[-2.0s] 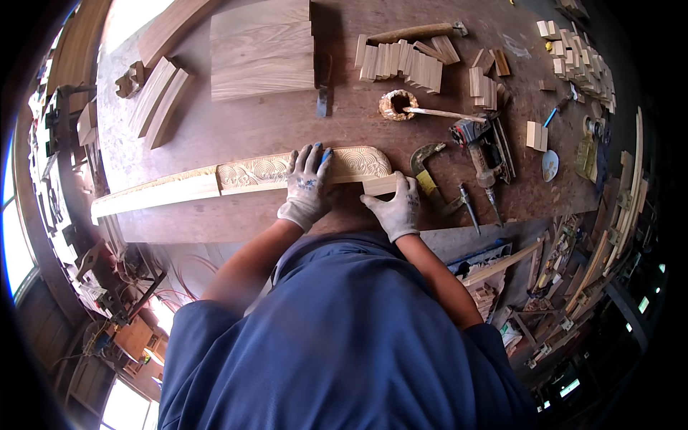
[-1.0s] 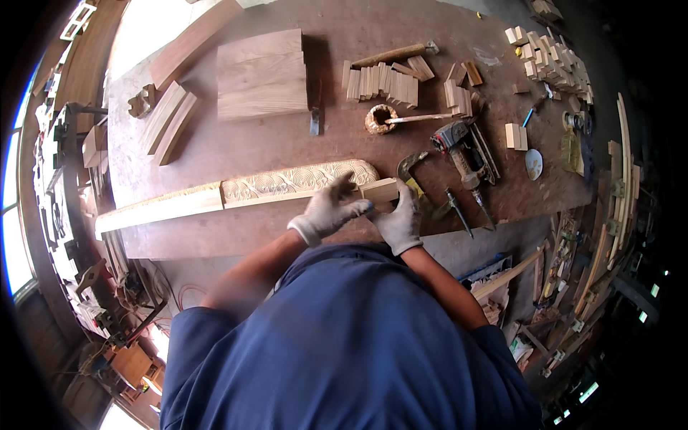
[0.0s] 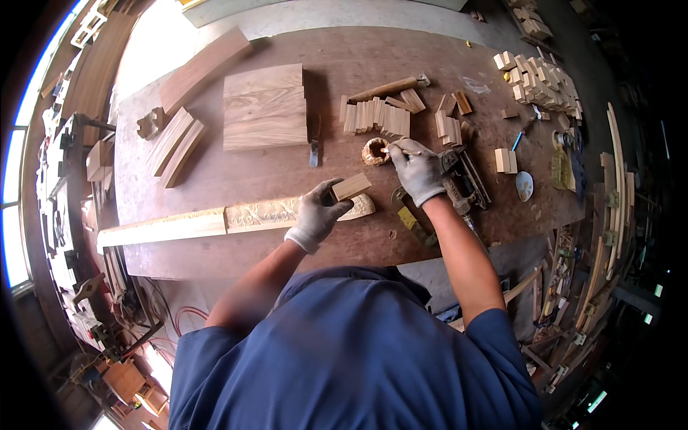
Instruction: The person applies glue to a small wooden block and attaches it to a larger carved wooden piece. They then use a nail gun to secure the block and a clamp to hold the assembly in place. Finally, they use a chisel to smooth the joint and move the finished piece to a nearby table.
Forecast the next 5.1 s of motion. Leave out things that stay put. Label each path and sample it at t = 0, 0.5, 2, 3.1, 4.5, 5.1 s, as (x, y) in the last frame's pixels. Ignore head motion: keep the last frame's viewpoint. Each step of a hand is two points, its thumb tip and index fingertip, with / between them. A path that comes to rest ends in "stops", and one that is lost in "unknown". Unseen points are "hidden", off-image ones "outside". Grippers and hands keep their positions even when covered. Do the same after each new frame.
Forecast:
small rectangular wooden block: (351, 186) (357, 177) (362, 170) stops
long wooden glue brush: (410, 152) (424, 152) (419, 186) (426, 192) (409, 200) (403, 204)
left hand: (350, 203)/(342, 183) (355, 194)/(347, 175) (361, 186)/(352, 164) stops
right hand: (392, 146)/(393, 148) (437, 143)/(432, 147) (430, 187)/(426, 184) (441, 195)/(434, 190) (418, 203)/(415, 200) (418, 207)/(411, 204)

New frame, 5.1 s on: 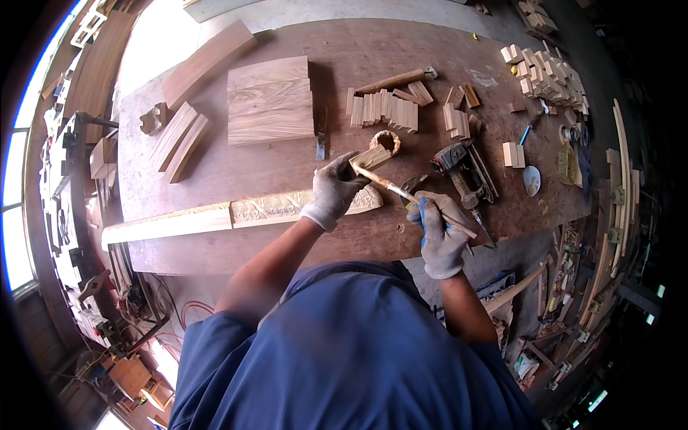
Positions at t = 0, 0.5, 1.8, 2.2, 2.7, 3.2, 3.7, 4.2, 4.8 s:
long wooden glue brush: (413, 199) (417, 199) (425, 153) (414, 173) (406, 192) (426, 179) (399, 210) (408, 198) (421, 173)
right hand: (427, 202)/(420, 199) (440, 199)/(429, 194) (424, 149)/(419, 151) (420, 179)/(411, 171) (419, 201)/(408, 195) (434, 189)/(425, 182) (413, 227)/(399, 220) (418, 217)/(405, 205) (428, 190)/(418, 181)

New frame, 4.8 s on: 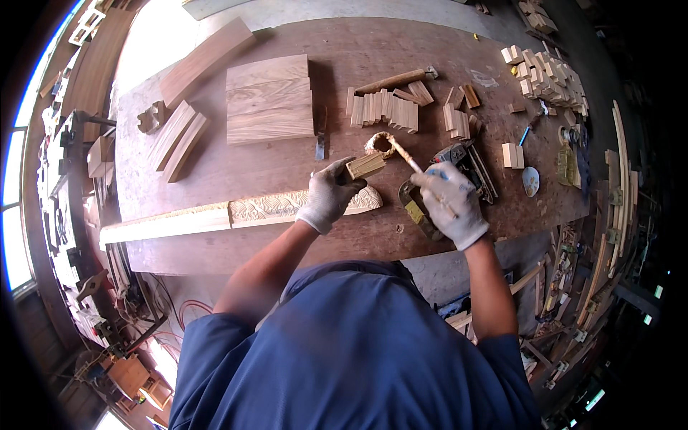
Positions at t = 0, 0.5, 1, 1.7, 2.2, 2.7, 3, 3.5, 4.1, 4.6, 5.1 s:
small rectangular wooden block: (365, 166) (353, 169) (401, 254) (382, 272) stops
long carved wooden rail: (248, 211) (248, 211) (254, 213) (277, 243) (296, 244) stops
long wooden glue brush: (421, 174) (414, 139) stops
left hand: (362, 185)/(354, 162) (351, 183)/(351, 177) (340, 212)/(343, 175) (349, 267)/(371, 232) (357, 268)/(377, 233) stops
right hand: (428, 191)/(418, 182) (390, 173)/(394, 165) (408, 260)/(402, 253) (386, 277)/(381, 274) (388, 269)/(381, 265) (391, 271)/(384, 262) (392, 270)/(388, 260) stops

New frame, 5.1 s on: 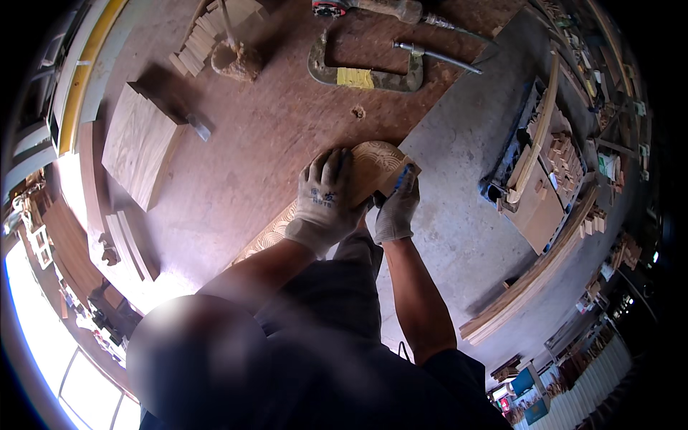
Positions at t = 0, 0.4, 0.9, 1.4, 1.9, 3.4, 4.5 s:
small rectangular wooden block: (399, 176) (399, 177) (402, 178) (402, 177) (402, 177) (396, 168) (330, 103)
long carved wooden rail: (272, 234) (271, 234) (272, 234) (272, 234) (271, 234) (263, 240) (255, 212)
right hand: (413, 168)/(401, 162) (414, 169)/(399, 163) (415, 171)/(402, 163) (417, 171)/(402, 163) (416, 170)/(402, 162) (423, 182)/(391, 179) (346, 156)/(355, 141)

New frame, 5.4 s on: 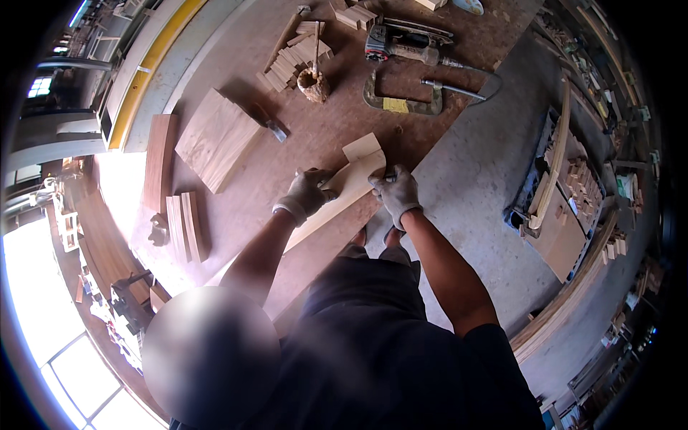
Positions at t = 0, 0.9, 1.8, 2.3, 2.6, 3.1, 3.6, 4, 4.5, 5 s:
small rectangular wooden block: (361, 147) (363, 145) (360, 148) (377, 154) (374, 163) (383, 166) (385, 169) (371, 160) stops
long carved wooden rail: (304, 226) (306, 216) (281, 226) (285, 241) (283, 246) (282, 250) (279, 254) (271, 249) stops
left hand: (334, 195)/(333, 174) (360, 148)/(356, 134) (355, 203)/(340, 165) (365, 200)/(352, 167) (367, 200)/(353, 173) (368, 195)/(359, 172) (365, 199)/(351, 192) (354, 192)/(338, 183) (366, 177)/(346, 163) (363, 176)/(350, 162)
right hand: (370, 178)/(379, 176) (369, 179)/(378, 177) (372, 178)/(379, 175) (394, 172)/(403, 159) (388, 172)/(363, 147) (396, 176)/(383, 158) (397, 177)/(385, 160) (382, 166)/(369, 153) (376, 162)/(364, 150) (376, 162)/(364, 150)

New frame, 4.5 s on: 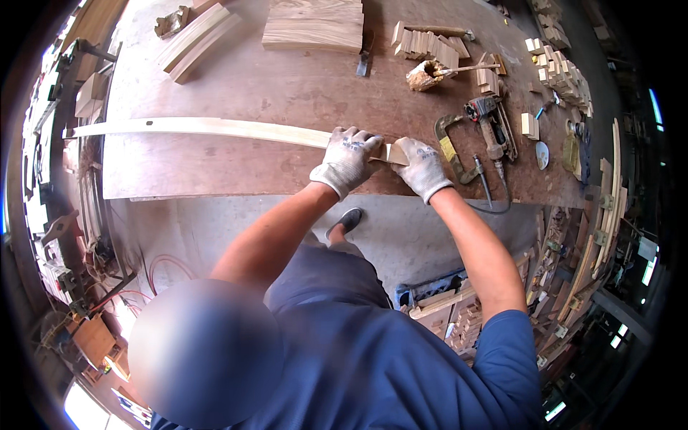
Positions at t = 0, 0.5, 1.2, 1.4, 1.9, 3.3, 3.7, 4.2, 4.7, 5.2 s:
small rectangular wooden block: (396, 154) (395, 153) (389, 149) (382, 148) (385, 150) (373, 155) (376, 155) (376, 156) hidden hidden
long carved wooden rail: (247, 129) (248, 130) (244, 126) (245, 129) (265, 130) (283, 130) (291, 130) (295, 129) (274, 125) (273, 123)
left hand: (380, 164)/(379, 141) (380, 162)/(384, 143) (381, 163)/(385, 137) (371, 158)/(373, 138) (369, 160)/(375, 139) (373, 158)/(373, 147) (368, 159)/(368, 149) (370, 158)/(370, 149) (368, 159)/(368, 151) (366, 154)/(368, 146)
right hand: (395, 163)/(399, 147) (394, 163)/(398, 147) (391, 160)/(396, 145) (391, 162)/(388, 135) (398, 181)/(404, 164) (372, 164)/(371, 153) (376, 178)/(376, 167) (381, 170)/(377, 163) (427, 158)/(428, 154) (473, 134)/(480, 114)

